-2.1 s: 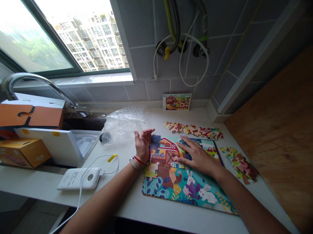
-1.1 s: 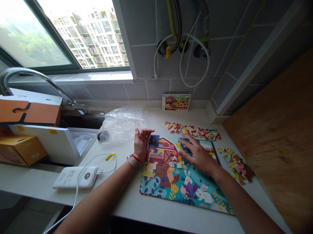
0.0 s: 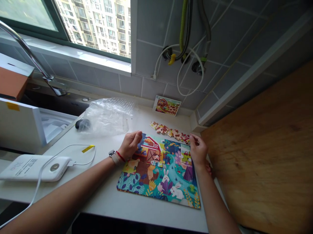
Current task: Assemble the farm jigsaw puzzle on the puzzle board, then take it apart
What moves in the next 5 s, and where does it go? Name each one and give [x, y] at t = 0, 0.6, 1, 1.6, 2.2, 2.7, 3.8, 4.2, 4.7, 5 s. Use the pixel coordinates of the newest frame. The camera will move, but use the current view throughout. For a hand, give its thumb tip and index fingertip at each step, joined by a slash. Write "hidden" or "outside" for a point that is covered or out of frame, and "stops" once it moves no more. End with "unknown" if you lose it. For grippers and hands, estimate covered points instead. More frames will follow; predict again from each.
cow-face puzzle piece: [184, 138] [182, 139] [184, 139] [186, 139] [159, 147] [173, 149] [169, 163] stops
left hand: [144, 132]/[138, 144] [143, 132]/[145, 140] [139, 131]/[145, 141] [142, 131]/[144, 140] [152, 149]/[152, 147] [155, 153]/[153, 153] [157, 179]/[165, 168] [158, 179]/[163, 171] stops
right hand: [192, 136]/[190, 135] [178, 138]/[180, 133] [178, 137]/[180, 134] [180, 138]/[182, 131] [163, 149]/[160, 146] [172, 148]/[171, 148] [170, 160]/[171, 158] [170, 159]/[170, 158] stops

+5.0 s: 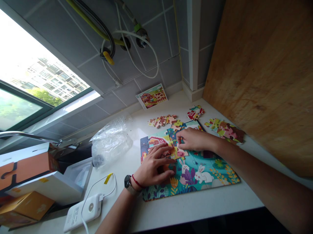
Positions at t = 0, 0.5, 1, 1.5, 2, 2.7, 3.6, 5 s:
yellow-green and cream puzzle piece: [178, 124] [178, 123] [180, 122] [173, 138] [171, 145] [175, 147] [192, 157] [194, 149]
left hand: [174, 173]/[177, 164] [174, 173]/[177, 163] [173, 172]/[176, 163] [171, 166]/[175, 157] [165, 161]/[169, 149] [165, 164]/[171, 155] [177, 171]/[176, 161] [203, 187]/[199, 191]
right hand: [179, 144]/[179, 144] [178, 129]/[176, 119] [179, 123]/[175, 120] [171, 137]/[171, 134] [168, 143]/[166, 133] [169, 143]/[171, 140] [199, 160]/[190, 151] [204, 154]/[199, 149]

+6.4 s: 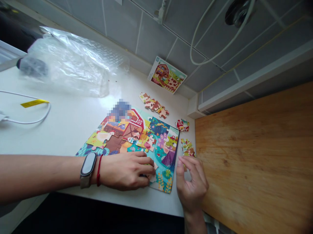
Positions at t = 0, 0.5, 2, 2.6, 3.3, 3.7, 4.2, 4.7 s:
brown and pink corner puzzle piece: [190, 159] [189, 157] [196, 157] [194, 157] [180, 158] [176, 158] [169, 167] [182, 149]
pink pig and green puzzle piece: [188, 151] [186, 150] [191, 154] [190, 151] [172, 155] [163, 157] [161, 169] [149, 163]
left hand: [147, 184]/[144, 184] [146, 183]/[149, 186] [146, 180]/[149, 180] [148, 187]/[149, 184] [148, 179]/[151, 181] [152, 176]/[159, 173] [154, 173]/[157, 168] [151, 164]/[152, 167]
right hand: [182, 163]/[179, 159] [181, 153]/[190, 144] [189, 156]/[198, 146] [184, 153]/[196, 145] [171, 156]/[179, 146] [176, 159]/[181, 151] [164, 174]/[165, 162] [189, 155]/[185, 149]

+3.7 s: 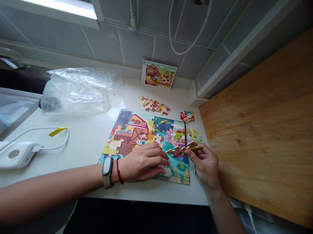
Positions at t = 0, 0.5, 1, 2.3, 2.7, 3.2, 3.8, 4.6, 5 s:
brown and pink corner puzzle piece: [186, 149] [180, 159] [190, 139] [186, 161] [186, 161] [187, 158] [176, 153] [173, 160] [165, 170]
pink pig and green puzzle piece: [174, 151] [174, 164] [161, 160] [165, 156] [163, 158] [158, 158] [159, 159] [156, 165] [139, 144]
green puzzle piece with teal back: [195, 146] [196, 142] [196, 139] [196, 146] [189, 129] [187, 125] stops
left hand: [165, 170]/[170, 166] [166, 168]/[168, 162] [161, 160]/[162, 162] [159, 150]/[157, 152] [158, 148]/[160, 150] [158, 148]/[160, 148] [161, 154]/[163, 154] [164, 160]/[164, 160] [146, 138]/[147, 138]
right hand: [185, 150]/[189, 142] [175, 166]/[175, 155] [197, 143]/[192, 139] [206, 146]/[203, 145] [197, 148]/[195, 135] [184, 159]/[184, 143] [172, 157]/[173, 152] [171, 163]/[177, 155] [165, 169]/[169, 167]

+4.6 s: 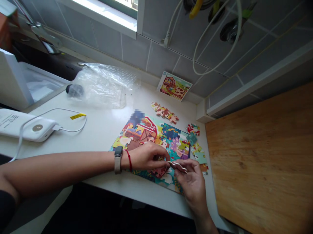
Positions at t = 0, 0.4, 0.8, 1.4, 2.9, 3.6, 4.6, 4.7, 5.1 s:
brown and pink corner puzzle piece: [179, 167] [172, 175] [112, 158] [110, 155] [112, 157] stops
pink pig and green puzzle piece: [162, 168] [153, 145] [137, 130] [139, 131] [141, 144] [134, 156] [126, 160] stops
left hand: [170, 166]/[169, 166] [161, 141]/[160, 141] [144, 119]/[144, 121] [144, 120]/[144, 123] [141, 135]/[144, 135] [135, 118]/[130, 138] [137, 121]/[138, 140] [137, 122]/[138, 140] [138, 125]/[138, 142]
right hand: [177, 170]/[183, 164] [171, 174]/[175, 173] [116, 165]/[112, 154] [112, 162]/[109, 151] [137, 156]/[142, 144] [138, 156]/[143, 149] [127, 157]/[130, 152] stops

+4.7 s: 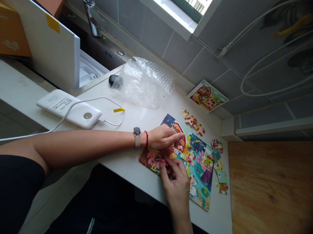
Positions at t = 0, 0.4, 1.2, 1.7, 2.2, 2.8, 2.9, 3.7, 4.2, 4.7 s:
pink pig and green puzzle piece: [159, 165] [158, 165] [165, 168] [161, 163] [157, 162] stops
left hand: [189, 136]/[176, 150] [189, 139]/[175, 151] [188, 139]/[176, 151] [188, 138]/[175, 151] [189, 138]/[175, 151] [188, 138]/[176, 151] [188, 138]/[176, 151] [189, 137]/[177, 151] [174, 97]/[174, 115] [174, 106]/[174, 114]
right hand: [163, 163]/[163, 157] [162, 163]/[161, 158] [169, 166]/[168, 163] [164, 173]/[162, 166] [160, 172]/[159, 163] [158, 171]/[155, 163] [159, 171]/[155, 164] [158, 170]/[155, 164] [158, 170]/[156, 164] [159, 171]/[156, 166]

